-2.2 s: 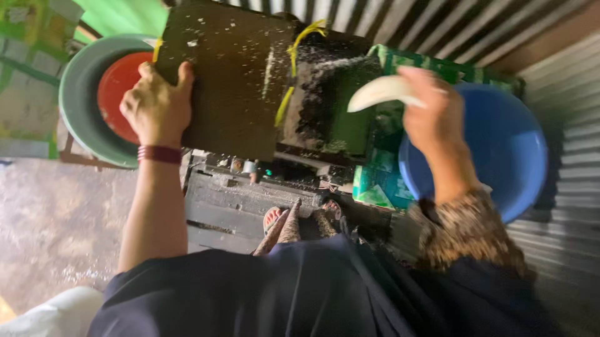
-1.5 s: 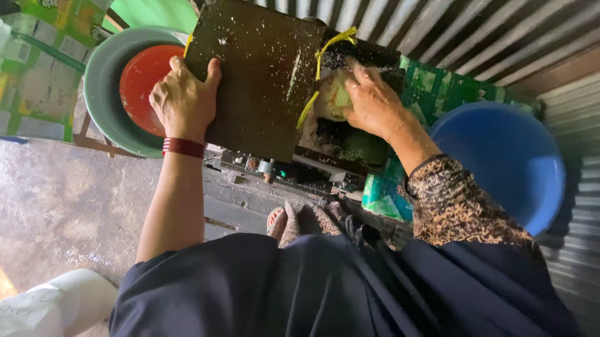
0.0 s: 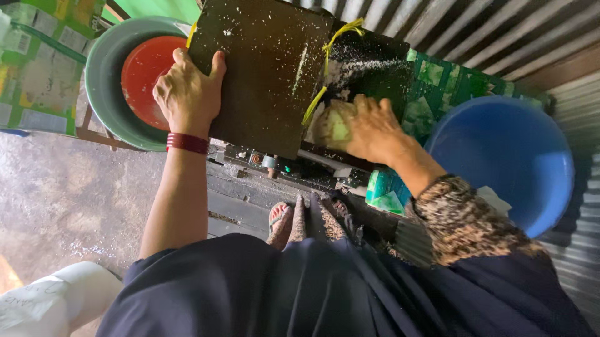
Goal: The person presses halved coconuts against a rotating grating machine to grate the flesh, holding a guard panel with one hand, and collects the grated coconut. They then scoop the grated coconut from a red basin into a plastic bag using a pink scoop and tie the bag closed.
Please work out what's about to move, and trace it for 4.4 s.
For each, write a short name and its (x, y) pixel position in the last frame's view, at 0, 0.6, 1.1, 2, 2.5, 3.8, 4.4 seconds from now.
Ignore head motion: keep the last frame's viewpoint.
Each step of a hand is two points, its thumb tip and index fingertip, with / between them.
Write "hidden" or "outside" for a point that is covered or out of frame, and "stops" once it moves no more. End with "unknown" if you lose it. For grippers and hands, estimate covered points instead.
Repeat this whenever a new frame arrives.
large white coconut piece: (332, 126) (335, 103) (327, 107) (326, 112) (328, 114) (328, 109) (341, 102)
right hand: (339, 149)/(341, 102) (332, 126)/(340, 79) (323, 119)/(333, 87) (333, 122)/(336, 94) (347, 120)/(345, 100) (330, 125)/(345, 85) (355, 111)/(359, 91)

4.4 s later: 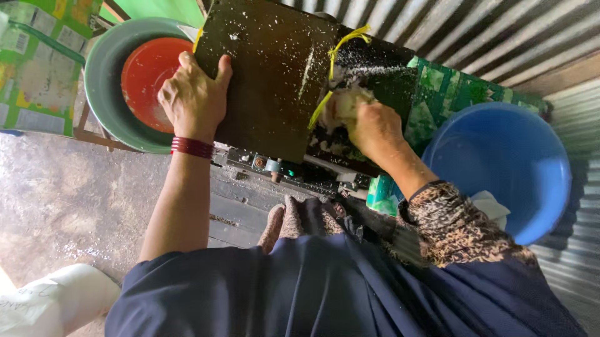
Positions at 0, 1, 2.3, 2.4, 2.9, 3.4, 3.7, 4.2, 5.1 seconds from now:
large white coconut piece: (343, 106) (332, 114) (329, 123) (329, 124) (323, 126) (331, 122) (330, 120) hidden hidden
right hand: (358, 115)/(362, 94) (343, 126)/(336, 101) (337, 136)/(343, 117) (335, 136)/(336, 114) (323, 130)/(326, 111) (342, 132)/(345, 127) (337, 132)/(340, 126) (333, 126)/(340, 121) (331, 128)/(337, 123)

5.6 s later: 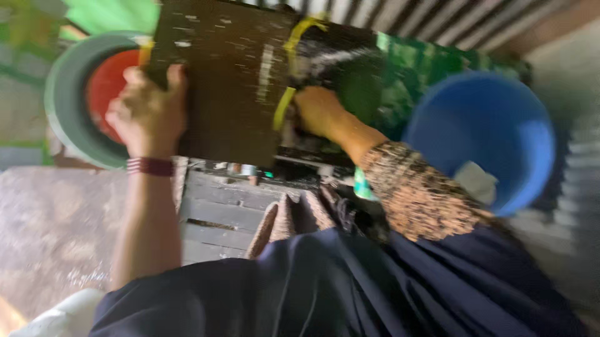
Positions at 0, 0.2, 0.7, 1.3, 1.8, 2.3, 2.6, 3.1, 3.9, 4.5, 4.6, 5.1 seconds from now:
white coconut piece: (475, 182) (475, 182) (459, 169) (319, 90) (308, 86) (304, 82) (303, 83) (306, 82) (301, 82) (300, 86) (299, 84) (303, 93)
left hand: (177, 69)/(138, 87) (166, 79)/(121, 80) (160, 82)/(118, 81) (176, 61)/(143, 75) (178, 63)/(143, 73) (180, 67)/(147, 82) stops
right hand: (295, 117)/(300, 111) (306, 98)/(313, 90) (455, 175)/(456, 177) (325, 89)/(323, 66) (325, 95)/(325, 89) (318, 101)/(313, 88) (313, 100)/(310, 87) (323, 90)/(321, 88) (309, 97)/(311, 88) (307, 107)/(311, 102) (307, 107)/(311, 104) (320, 99)/(322, 91)

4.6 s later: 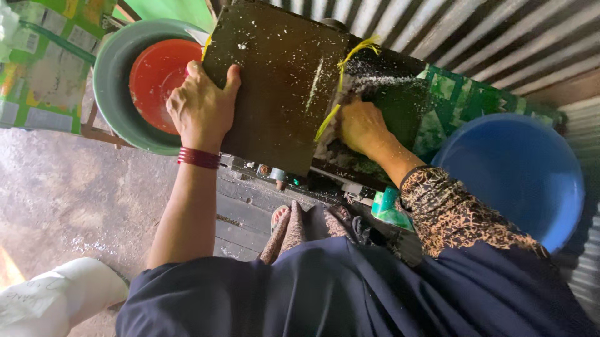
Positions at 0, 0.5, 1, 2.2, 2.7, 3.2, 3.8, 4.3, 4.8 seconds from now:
rounded white coconut piece: hidden hidden hidden hidden hidden hidden hidden (481, 229) (455, 199)
left hand: (235, 68)/(201, 77) (234, 65)/(200, 77) (234, 69)/(201, 80) (235, 68)/(202, 77) (237, 69)/(202, 78) (235, 68)/(201, 77) (237, 70)/(203, 80) (215, 82)/(179, 79) (214, 78)/(175, 77)
right hand: (341, 124)/(345, 121) (356, 119)/(358, 111) (364, 118)/(355, 110) (343, 117)/(350, 115) (343, 126)/(349, 120) (347, 123)/(342, 121) (341, 134)/(344, 133) (393, 132)/(395, 118) (454, 209)/(455, 199)

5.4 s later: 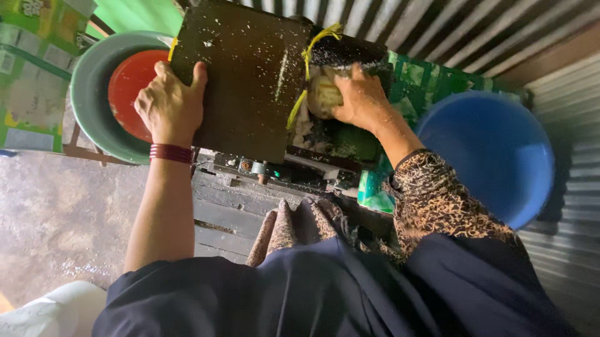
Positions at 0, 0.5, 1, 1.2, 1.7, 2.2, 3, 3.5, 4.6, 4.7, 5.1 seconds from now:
rounded white coconut piece: (324, 95) (319, 88) (317, 91) (316, 93) (329, 124) (308, 124) (311, 111) (309, 115) (309, 117) (308, 117) (312, 106)
right hand: (334, 108)/(336, 81) (337, 96)/(340, 89) (329, 102)/(335, 98) (320, 105)/(327, 94) (333, 139)/(336, 104) (307, 141)/(313, 107) (316, 126)/(317, 87) (322, 129)/(319, 110) (322, 130)/(328, 122) (318, 130)/(325, 124) (308, 115)/(315, 95)

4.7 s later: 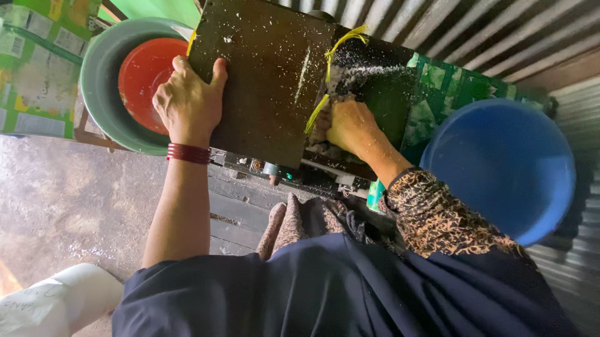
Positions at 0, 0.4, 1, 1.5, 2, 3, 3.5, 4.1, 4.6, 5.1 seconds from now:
rounded white coconut piece: (324, 118) (329, 105) (333, 108) (327, 112) (328, 116) (323, 126) (327, 121) (325, 123) (324, 118) hidden
right hand: (333, 130)/(340, 124) (323, 114)/(331, 93) (352, 116)/(343, 100) (339, 123)/(336, 106) (340, 130)/(346, 117) (338, 131)/(336, 130) (343, 129)/(342, 128) (336, 132)/(338, 130) (337, 130)/(329, 116) (328, 135)/(328, 131)

